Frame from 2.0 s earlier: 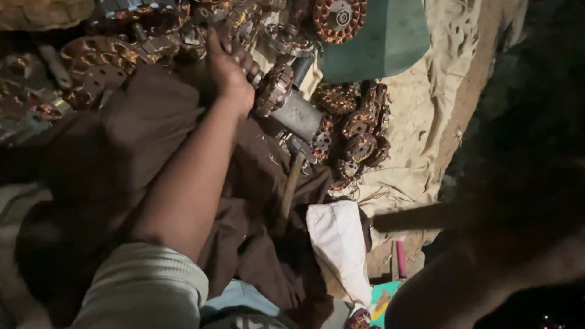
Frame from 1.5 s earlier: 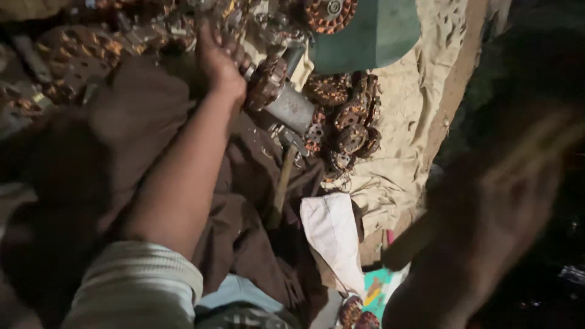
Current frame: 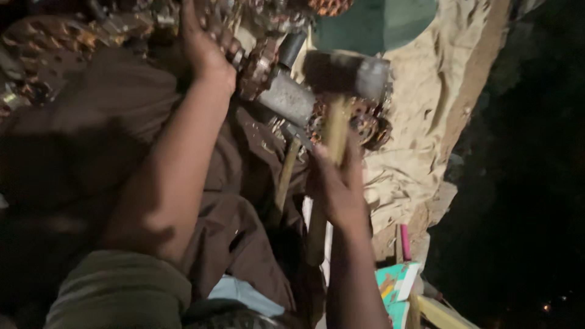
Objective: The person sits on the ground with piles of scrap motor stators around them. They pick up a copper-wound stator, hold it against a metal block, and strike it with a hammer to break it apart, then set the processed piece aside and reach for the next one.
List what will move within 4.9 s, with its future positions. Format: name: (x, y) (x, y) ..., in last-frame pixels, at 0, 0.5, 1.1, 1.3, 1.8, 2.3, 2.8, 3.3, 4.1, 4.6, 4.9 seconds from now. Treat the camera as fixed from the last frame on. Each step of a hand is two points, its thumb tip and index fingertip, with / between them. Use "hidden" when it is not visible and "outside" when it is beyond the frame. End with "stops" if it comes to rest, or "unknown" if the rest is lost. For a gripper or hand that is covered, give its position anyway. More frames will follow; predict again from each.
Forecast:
copper-wound stator with shaft and bearing: (258, 68) (255, 68) (261, 66) (263, 65) (261, 63) (248, 60) (229, 105) (261, 165) (267, 162) (266, 161) (262, 152)
large wooden-handled sledge hammer: (336, 133) (371, 151) (432, 152) (330, 131) (343, 131) (317, 174) (309, 156) stops
left hand: (185, 1)/(201, 22) (185, 2)/(197, 23) outside/(205, 22) (187, 3)/(201, 3) outside/(209, 14) outside/(187, 12) (157, 31)/(174, 57) (263, 133)/(263, 135) (268, 148)/(270, 141) (267, 144)/(268, 135) (254, 126)/(256, 125)
right hand: (317, 146)/(329, 126) (332, 147)/(352, 116) (362, 147)/(389, 112) (330, 164)/(338, 134) (328, 146)/(356, 118) (304, 185)/(321, 160) (248, 178)/(287, 140) (257, 178)/(270, 148) (283, 159)/(286, 153) (264, 175)/(287, 148) (292, 158)/(295, 143)

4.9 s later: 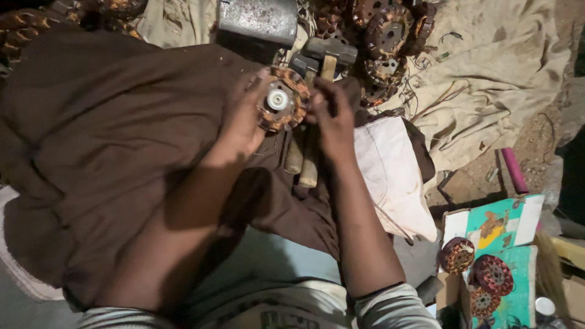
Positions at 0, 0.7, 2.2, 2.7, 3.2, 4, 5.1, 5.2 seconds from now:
copper-wound stator with shaft and bearing: (281, 100) (271, 82) (222, 59) (217, 68) (244, 88) (246, 89) (182, 54) (191, 55)
small wooden-handled hammer: (308, 77) (308, 70) (287, 116) (298, 118) (287, 115) stops
left hand: (261, 73)/(267, 72) (261, 55)/(261, 55) (180, 40)/(208, 29) (174, 40)/(208, 29) (206, 59)/(221, 58) (228, 64)/(237, 73) (124, 26)/(161, 12) (133, 28)/(167, 13)
right hand: (316, 97)/(320, 81) (292, 89)/(296, 70) (278, 113)/(294, 89) (282, 128)/(296, 101) (252, 123)/(262, 88) (254, 107)/(262, 81) (233, 55)/(220, 28) (255, 95)/(257, 71)

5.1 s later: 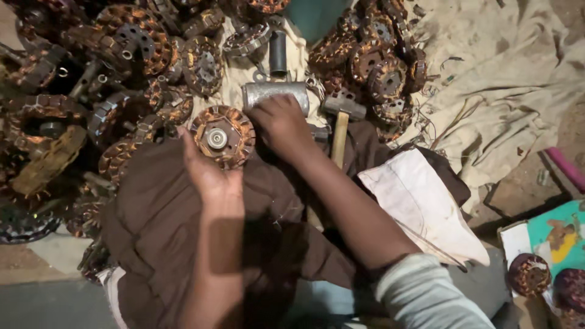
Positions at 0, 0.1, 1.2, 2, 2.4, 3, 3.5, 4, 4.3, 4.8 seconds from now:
copper-wound stator with shaft and bearing: (222, 137) (228, 136) (309, 156) (307, 155) (281, 139) (292, 97) (295, 88) (301, 84) (304, 79) (305, 91)
large wooden-handled sledge hammer: (340, 135) (340, 135) (340, 135) (340, 135) (340, 135) (340, 135) (335, 163) (386, 139) (545, 82) (485, 52)
short black metal pipe: (278, 53) (278, 53) (278, 53) (332, 82) (319, 160) hidden hidden hidden hidden hidden
left hand: (179, 129)/(203, 110) (185, 128)/(207, 109) (278, 163)/(310, 146) (291, 167)/(308, 139) (297, 162)/(274, 110) (312, 142)/(284, 58) (317, 134)/(283, 45) (316, 123)/(280, 44) (325, 117)/(285, 46) (300, 93)/(289, 51)
right hand: (261, 126)/(248, 110) (284, 154)/(282, 135) (316, 169)/(327, 129) (358, 78)/(342, 74) (309, 180)/(311, 138) (278, 125)/(280, 90) (329, 138)/(359, 118) (382, 132)/(383, 101) (546, 92)/(559, 34) (496, 70)/outside

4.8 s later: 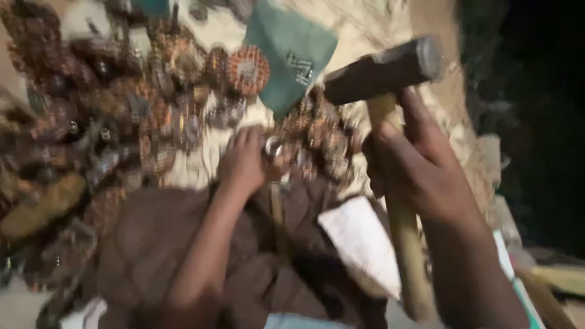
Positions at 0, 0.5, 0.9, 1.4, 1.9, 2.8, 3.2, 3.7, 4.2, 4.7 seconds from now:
copper-wound stator with shaft and bearing: (273, 152) (274, 149) (268, 147) (271, 142) (272, 140) (267, 141) (262, 143) (275, 137) (281, 137) (283, 137)
large wooden-handled sledge hammer: (388, 137) (364, 170) (343, 184) (345, 164) (378, 149) (308, 178) stops
small wooden-handled hammer: (278, 215) (278, 215) (278, 215) (278, 215) (278, 215) (273, 212) (292, 196) (495, 108) (450, 80) (427, 95)
left hand: (269, 153)/(262, 122) (284, 168)/(261, 127) (273, 161)/(254, 123) (274, 152)/(256, 119) (285, 159)/(258, 120) (276, 153)/(250, 105) (260, 123)/(257, 123) (254, 112)/(250, 120) (258, 112)/(257, 127) (262, 118)/(259, 128)
right hand: (396, 147)/(397, 107) (334, 154)/(336, 113) (318, 146)/(327, 114) (325, 160)/(323, 125) (378, 119)/(382, 101) (263, 213)/(284, 192) (298, 202)/(292, 194) (514, 150)/(481, 140) (441, 118)/(441, 105) (423, 127)/(422, 105)

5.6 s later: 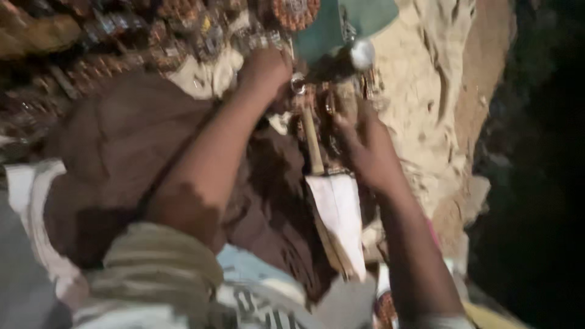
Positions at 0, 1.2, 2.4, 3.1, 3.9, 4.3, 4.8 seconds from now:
large wooden-handled sledge hammer: (311, 139) (311, 139) (304, 177) (436, 217) (372, 136) (439, 166) (460, 169)
small wooden-handled hammer: (347, 101) (394, 107) (306, 135) stops
right hand: (337, 115)/(357, 87) (389, 134)/(387, 122) (287, 125)/(298, 123) (550, 172)/(544, 139) (370, 149)/(370, 136) (409, 169)/(412, 151) (390, 176)/(413, 153)

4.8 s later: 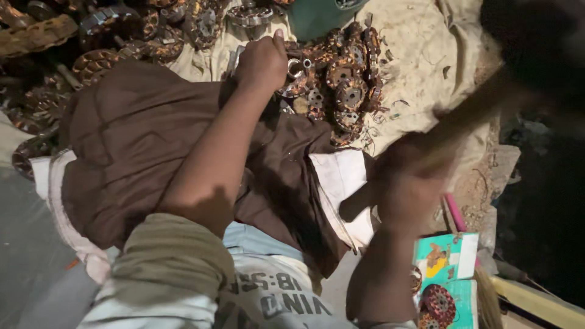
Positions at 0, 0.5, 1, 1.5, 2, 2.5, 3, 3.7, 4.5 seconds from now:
copper-wound stator with shaft and bearing: (294, 75) (298, 73) (305, 71) (281, 69) (283, 70) (286, 72) (289, 73) (285, 69) (269, 114)
large wooden-handled sledge hammer: (457, 123) (449, 99) (448, 83) (355, 103) (337, 117) (333, 118) (358, 105) (316, 122) (330, 193)
left hand: (279, 33)/(273, 53) (281, 33)/(275, 52) (289, 35)/(281, 53) (273, 54)/(275, 54) (266, 36)/(260, 46) (271, 36)/(264, 49) (274, 34)/(266, 52) (276, 36)/(266, 46) (255, 90)/(248, 104)
right hand: (386, 139)/(411, 115) (389, 134)/(403, 121) (413, 127)/(418, 111) (351, 135)/(352, 115) (333, 129)/(333, 111) (333, 130)/(332, 114) (352, 127)/(363, 100) (322, 140)/(323, 129) (325, 226)/(325, 192)

